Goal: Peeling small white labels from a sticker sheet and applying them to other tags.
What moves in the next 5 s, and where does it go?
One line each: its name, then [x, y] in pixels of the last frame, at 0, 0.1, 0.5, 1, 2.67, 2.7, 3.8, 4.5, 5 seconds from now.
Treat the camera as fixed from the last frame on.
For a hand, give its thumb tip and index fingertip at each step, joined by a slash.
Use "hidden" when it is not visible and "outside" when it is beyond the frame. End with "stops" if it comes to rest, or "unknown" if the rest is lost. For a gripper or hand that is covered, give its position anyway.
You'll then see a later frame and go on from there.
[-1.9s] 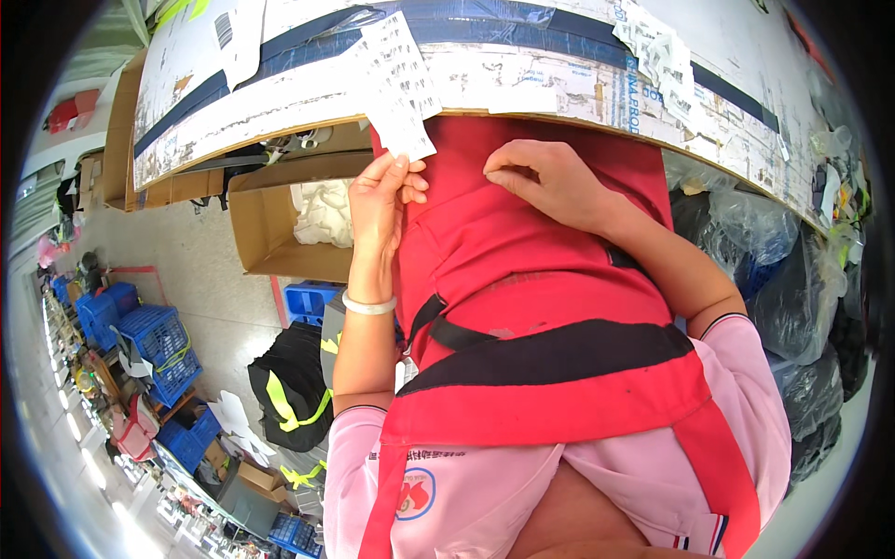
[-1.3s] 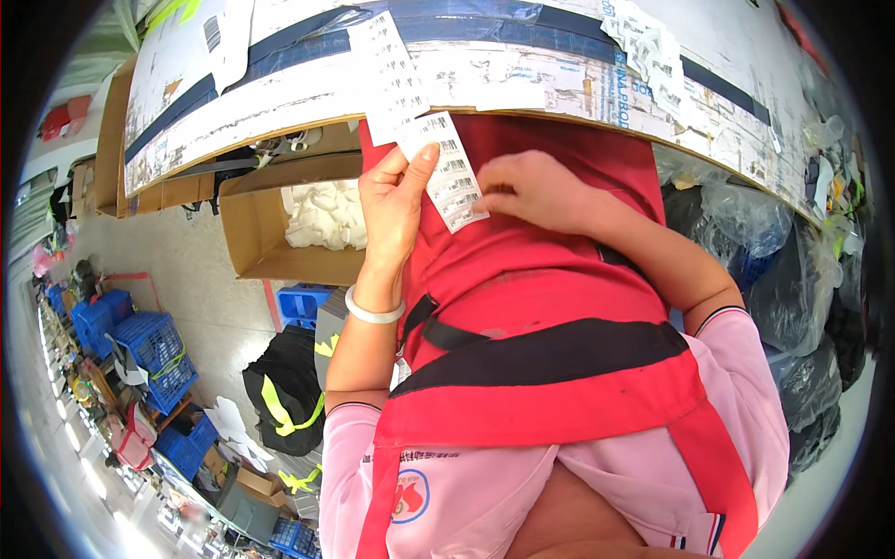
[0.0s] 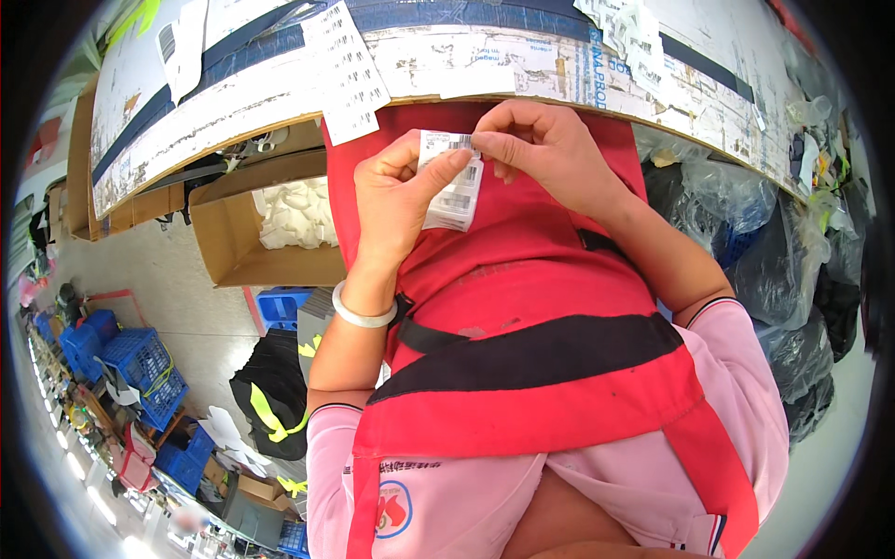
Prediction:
white barcode sticker sheet: [450, 182] [459, 185] [429, 187] stops
small white barcode label: [449, 143] [461, 135] [441, 54] [434, 53] [465, 79] [466, 79] [466, 80] [488, 76] [632, 74]
small white barcode label: [452, 162] [470, 165] [433, 159] [432, 159] [433, 159] [433, 158] [433, 158] [438, 157] [439, 163]
left hand: [461, 155]/[457, 148] [458, 163]/[459, 156] [414, 159]/[422, 156] stops
right hand: [483, 143]/[478, 146] [489, 131]/[484, 134] [469, 107]/[450, 51] [463, 96]/[449, 48] [487, 70]/[490, 78] [485, 70]/[489, 79] [487, 69]/[495, 82] [509, 71]/[516, 89] [643, 75]/[657, 88]

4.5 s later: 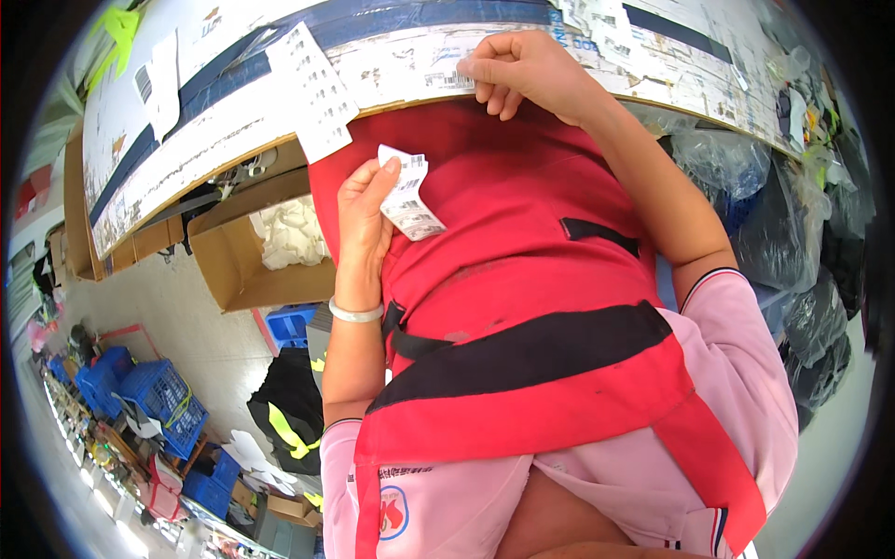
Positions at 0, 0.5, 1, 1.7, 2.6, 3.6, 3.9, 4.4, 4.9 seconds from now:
small white barcode label: [446, 75] [598, 50] hidden hidden hidden hidden hidden hidden hidden
small white barcode label: [411, 162] [411, 168] [431, 160] [433, 88] [429, 84] [607, 43] hidden hidden hidden
small white barcode label: hidden hidden [429, 183] [410, 180] hidden hidden hidden [412, 189] [407, 170]
small white barcode label: hidden hidden hidden [417, 220] hidden hidden hidden [418, 220] [431, 207]
small white barcode label: hidden hidden hidden [421, 235] hidden hidden hidden [422, 236] [440, 225]
left hand: [393, 166]/[399, 164] [392, 169]/[398, 163] [414, 165]/[416, 163] [378, 147]/[399, 156] unknown
right hand: [465, 67]/[477, 83] [609, 50]/[626, 61] [459, 152]/[454, 148] [455, 75]/[454, 84] [448, 68]/[457, 75] [613, 41]/[621, 46] [594, 54]/[605, 49] [438, 194]/[438, 197] [435, 150]/[432, 150]

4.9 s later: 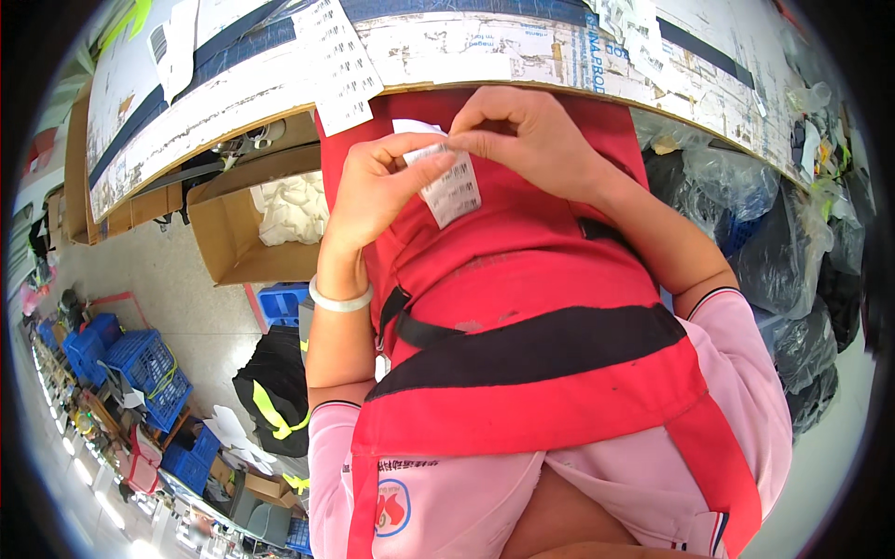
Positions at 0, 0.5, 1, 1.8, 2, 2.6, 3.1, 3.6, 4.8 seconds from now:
white barcode sticker sheet: [445, 182] [436, 178] [435, 177] [432, 175] [428, 177] [444, 161] [451, 175] [439, 174] [436, 173]
small white barcode label: [432, 151] [468, 65] [464, 64] [475, 60] [554, 49] hidden hidden hidden hidden
small white barcode label: [446, 170] [435, 166] [433, 163] [430, 167] [428, 173] [449, 164] [444, 156] [470, 66] [459, 65]
small white barcode label: [459, 211] [448, 215] [445, 213] [444, 213] [442, 217] [466, 205] [464, 202] [453, 216] [450, 211]
left hand: [443, 161]/[447, 149] [404, 123]/[435, 140] [399, 121]/[434, 138] [390, 118]/[432, 133] [379, 130]/[419, 129] [431, 148]/[441, 133] [448, 171]/[450, 150] [400, 125]/[438, 144] [406, 126]/[435, 140]
right hand: [465, 134]/[461, 133] [485, 51]/[489, 59] [478, 55]/[487, 63] [502, 52]/[502, 62] [583, 45]/[575, 52] [560, 105]/[558, 93] [473, 142]/[470, 140] [489, 56]/[492, 65] [477, 54]/[481, 62]

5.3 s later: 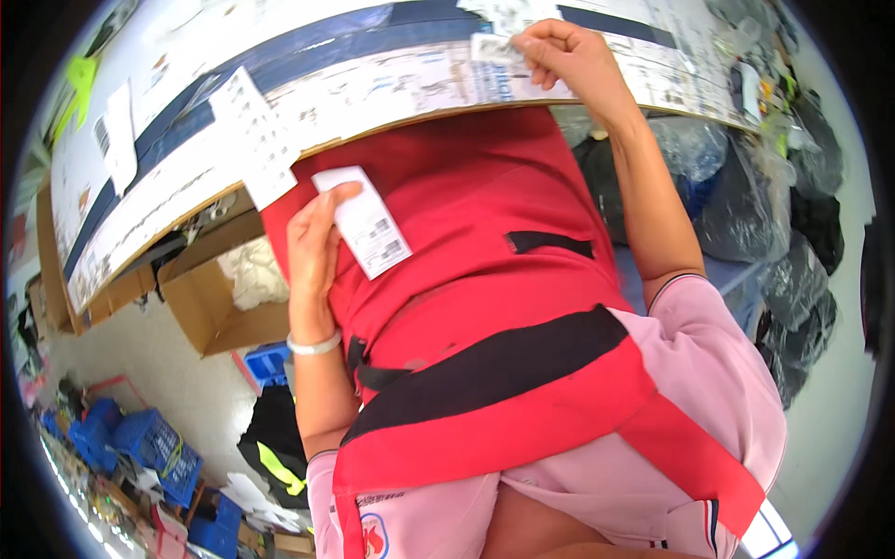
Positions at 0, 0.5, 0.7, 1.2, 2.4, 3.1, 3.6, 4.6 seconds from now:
white barcode sticker sheet: [365, 222] [371, 206] [369, 201] [381, 204] hidden [368, 213] [366, 213] [374, 208]
small white barcode label: [373, 232] [383, 219] [378, 205] [369, 201] [371, 109] [370, 112] [374, 124] [502, 55]
small white barcode label: [385, 254] [400, 239] [395, 224] [400, 215] hidden [387, 244] [387, 244] [400, 228]
left hand: [331, 195]/[355, 186] [362, 200]/[366, 184] [356, 189]/[362, 172] [378, 205]/[383, 207] unknown
right hand: [518, 46]/[518, 53] [482, 110]/[486, 108] [407, 210]/[413, 212] [390, 183]/[390, 182] [383, 95]/[394, 99] [381, 97]/[393, 102] [389, 102]/[394, 109] [518, 65]/[515, 61]

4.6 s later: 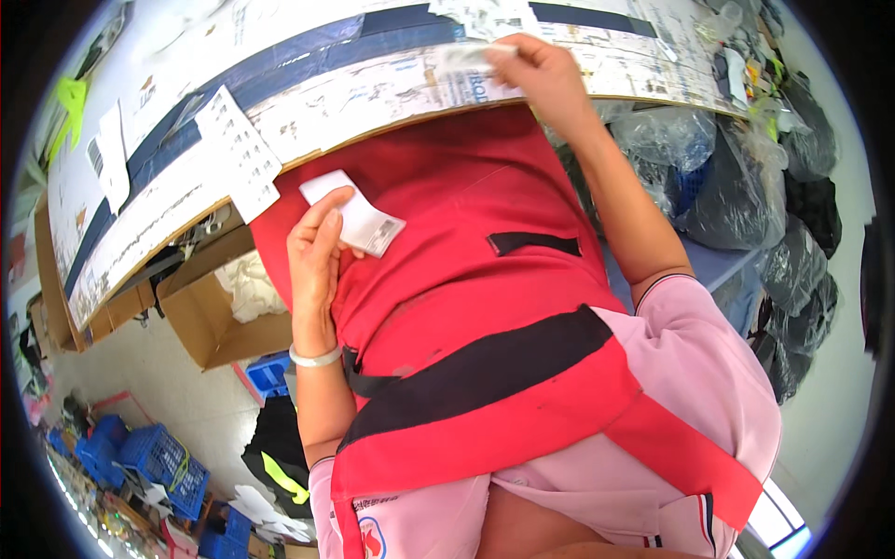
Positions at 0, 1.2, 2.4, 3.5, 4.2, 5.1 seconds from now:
white barcode sticker sheet: [357, 217] [355, 190] [354, 204] [346, 203] [340, 201] [357, 214]
small white barcode label: [383, 235] [369, 207] [349, 122] [348, 152] [367, 177] [370, 189]
left hand: [339, 209]/[350, 190] [366, 210]/[379, 210] [339, 198]/[366, 200] [332, 197]/[352, 193] [340, 202]/[348, 196] [358, 208]/[367, 212]
right hand: [489, 64]/[487, 61] [385, 189]/[382, 186] [358, 106]/[368, 110] [362, 133]/[370, 136] [385, 158]/[385, 160] [380, 163]/[382, 179]

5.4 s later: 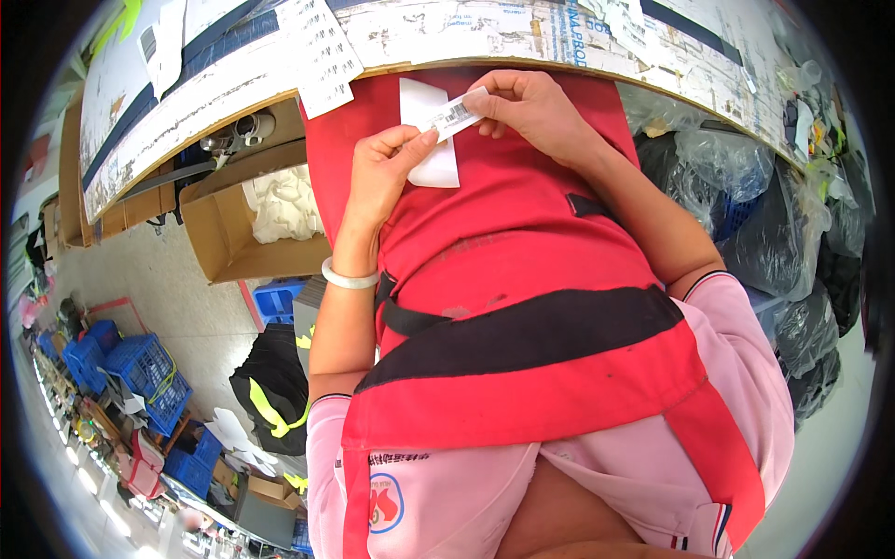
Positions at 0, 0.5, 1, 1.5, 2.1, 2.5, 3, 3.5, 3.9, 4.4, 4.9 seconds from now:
white barcode sticker sheet: [429, 140] [426, 134] [413, 133] [413, 132] [436, 137] [435, 144] [436, 140] [429, 145] [426, 144] [422, 145] [415, 146]
small white barcode label: [453, 116] [476, 111] [568, 51] [598, 31] [462, 128] [459, 127] [461, 123] [529, 62] [647, 38] [639, 47] [615, 17]
left hand: [429, 136]/[438, 142] [415, 129]/[433, 138] [399, 129]/[413, 130] [399, 127]/[412, 131] [433, 141]/[441, 145] [444, 151]/[445, 145] [445, 152]/[446, 143] [434, 155]/[437, 147] [432, 150]/[434, 141] [426, 150]/[428, 142] [419, 149]/[420, 144]
right hand: [471, 100]/[469, 109] [498, 93]/[494, 102] [590, 52]/[585, 55] [618, 34]/[609, 35] [487, 107]/[478, 116] [479, 108]/[475, 116] [481, 107]/[477, 115] [557, 54]/[548, 56] [658, 40]/[665, 32] [646, 61]/[656, 43] [616, 22]/[619, 9]

